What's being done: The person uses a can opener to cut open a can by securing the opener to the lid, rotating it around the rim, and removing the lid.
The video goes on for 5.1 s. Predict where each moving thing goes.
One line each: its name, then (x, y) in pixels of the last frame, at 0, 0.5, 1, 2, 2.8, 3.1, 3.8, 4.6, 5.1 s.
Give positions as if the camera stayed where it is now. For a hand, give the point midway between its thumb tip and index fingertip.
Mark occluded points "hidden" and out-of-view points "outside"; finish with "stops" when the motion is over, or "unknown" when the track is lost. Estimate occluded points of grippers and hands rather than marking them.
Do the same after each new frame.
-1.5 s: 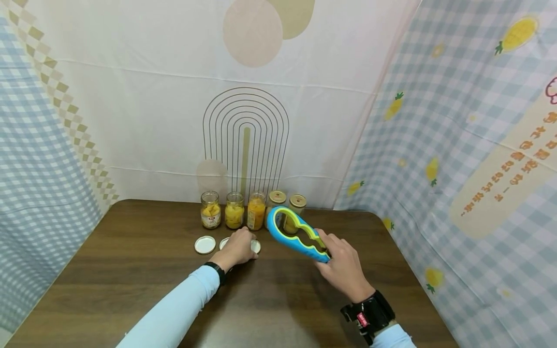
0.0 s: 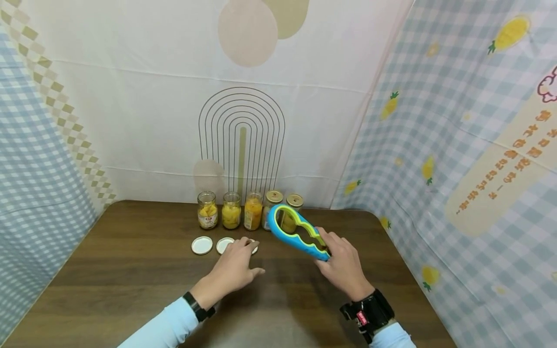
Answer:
blue and green jar opener: (298, 232) (301, 231) (303, 231) (309, 231) (308, 232) (308, 232) (313, 231) (298, 228) (278, 232)
glass jar with blue label: (271, 212) (271, 212) (271, 212) (271, 212) (271, 212) (271, 212) (275, 214) (265, 243) (268, 256)
small gold lid with white inside: (274, 196) (274, 196) (274, 196) (274, 196) (275, 195) (275, 195) (277, 197) (266, 224) (274, 234)
left hand: (264, 256) (259, 264) (256, 261) (278, 204) (278, 204) (278, 204) (281, 197) (268, 218) (274, 233)
right hand: (317, 241) (320, 241) (321, 242) (326, 242) (326, 244) (327, 244) (330, 244) (314, 241) (300, 240)

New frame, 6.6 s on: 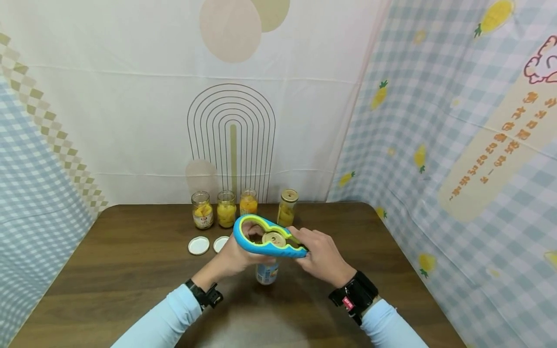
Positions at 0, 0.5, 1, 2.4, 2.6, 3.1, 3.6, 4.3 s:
blue and green jar opener: (270, 238) (291, 234) (299, 234) (307, 236) (308, 236) (307, 236) (301, 235) (293, 233)
glass jar with blue label: (268, 266) (256, 261) (256, 251) (268, 215) (269, 213) (266, 209) stops
small gold lid with white inside: (273, 241) (293, 237) (301, 237) (308, 239) (310, 239) (309, 239) (303, 238) (296, 237)
left hand: (275, 245) (266, 240) (266, 231) (279, 199) (279, 199) (274, 191) (275, 189) (264, 237)
right hand: (291, 240) (308, 240) (316, 242) (323, 244) (324, 245) (323, 244) (319, 243) (313, 240)

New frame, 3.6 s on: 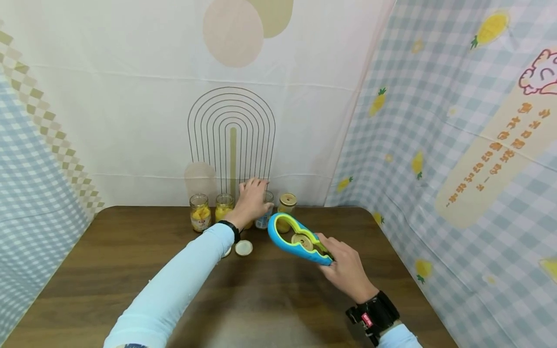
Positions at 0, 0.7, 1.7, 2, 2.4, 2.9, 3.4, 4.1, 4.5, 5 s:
blue and green jar opener: (299, 239) (292, 237) (277, 244) (277, 247) (276, 247) (298, 238) (306, 237) stops
small gold lid with white inside: (302, 242) (294, 240) (282, 248) (282, 251) (281, 252) (255, 251) (248, 262) (264, 257) (265, 256) (265, 249)
left hand: (274, 193) (263, 241) (282, 239) (282, 241) (282, 244) (265, 252) (257, 261) (269, 261) (270, 260) (271, 251)
right hand: (318, 247) (311, 244) (298, 246) (298, 249) (299, 249) (315, 246) (323, 246) stops

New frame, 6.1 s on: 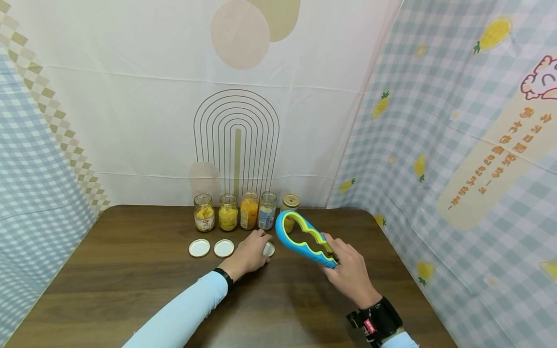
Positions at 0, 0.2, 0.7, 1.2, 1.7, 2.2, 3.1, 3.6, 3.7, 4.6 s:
blue and green jar opener: (306, 239) (307, 240) (309, 240) (308, 240) (310, 237) (313, 233) stops
slim glass jar of yellow fruit: (288, 215) (288, 215) (288, 215) (288, 215) (288, 215) (288, 215) (288, 214) (289, 216) (289, 216) (294, 230)
small gold lid: (291, 201) (291, 201) (291, 201) (291, 201) (291, 201) (291, 201) (292, 201) (294, 203) (294, 204) (302, 219)
left hand: (273, 248) (269, 252) (256, 266) (257, 268) (259, 263) (280, 230) (289, 212) (294, 216) (295, 216) (300, 231)

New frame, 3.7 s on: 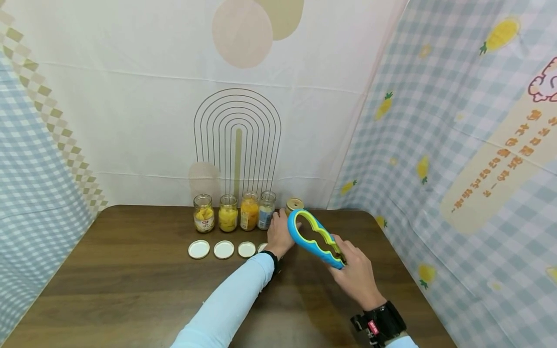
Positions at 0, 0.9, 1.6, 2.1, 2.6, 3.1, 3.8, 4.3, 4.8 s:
blue and green jar opener: (316, 238) (317, 234) (309, 239) (291, 244) (282, 244) (277, 246) (278, 249) (275, 252) (275, 265)
slim glass jar of yellow fruit: (290, 217) (295, 232) (270, 262) (274, 260) (274, 260) (272, 263) (271, 272) (268, 279) (268, 293)
small gold lid: (295, 205) (303, 221) (279, 250) (284, 246) (286, 246) (284, 248) (284, 251) (282, 255) (282, 264)
left hand: (295, 217) (301, 233) (277, 261) (283, 259) (282, 256) (281, 259) (284, 264) (284, 268) (289, 281)
right hand: (329, 248) (328, 245) (322, 248) (313, 251) (305, 251) (303, 254) (301, 255) (302, 255) (299, 260)

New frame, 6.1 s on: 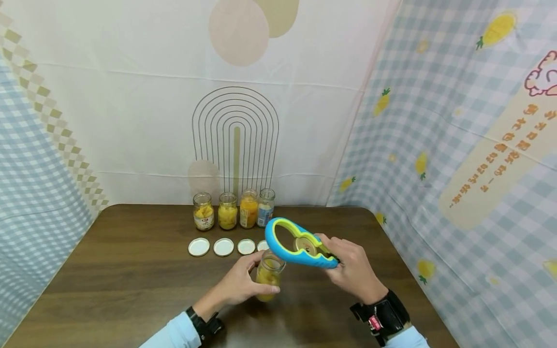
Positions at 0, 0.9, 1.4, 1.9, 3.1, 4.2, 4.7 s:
blue and green jar opener: (300, 244) (323, 239) (328, 240) (326, 240) (322, 243) (312, 235) (305, 237)
slim glass jar of yellow fruit: (269, 277) (276, 245) (288, 229) (286, 222) (284, 210) stops
small gold lid: (305, 246) (327, 243) (330, 243) (329, 244) (325, 246) (316, 238) (308, 239)
left hand: (282, 272) (285, 240) (294, 222) (290, 217) (287, 219) (293, 257) (291, 264)
right hand: (317, 245) (338, 249) (342, 250) (340, 250) (335, 251) (325, 241) (318, 242)

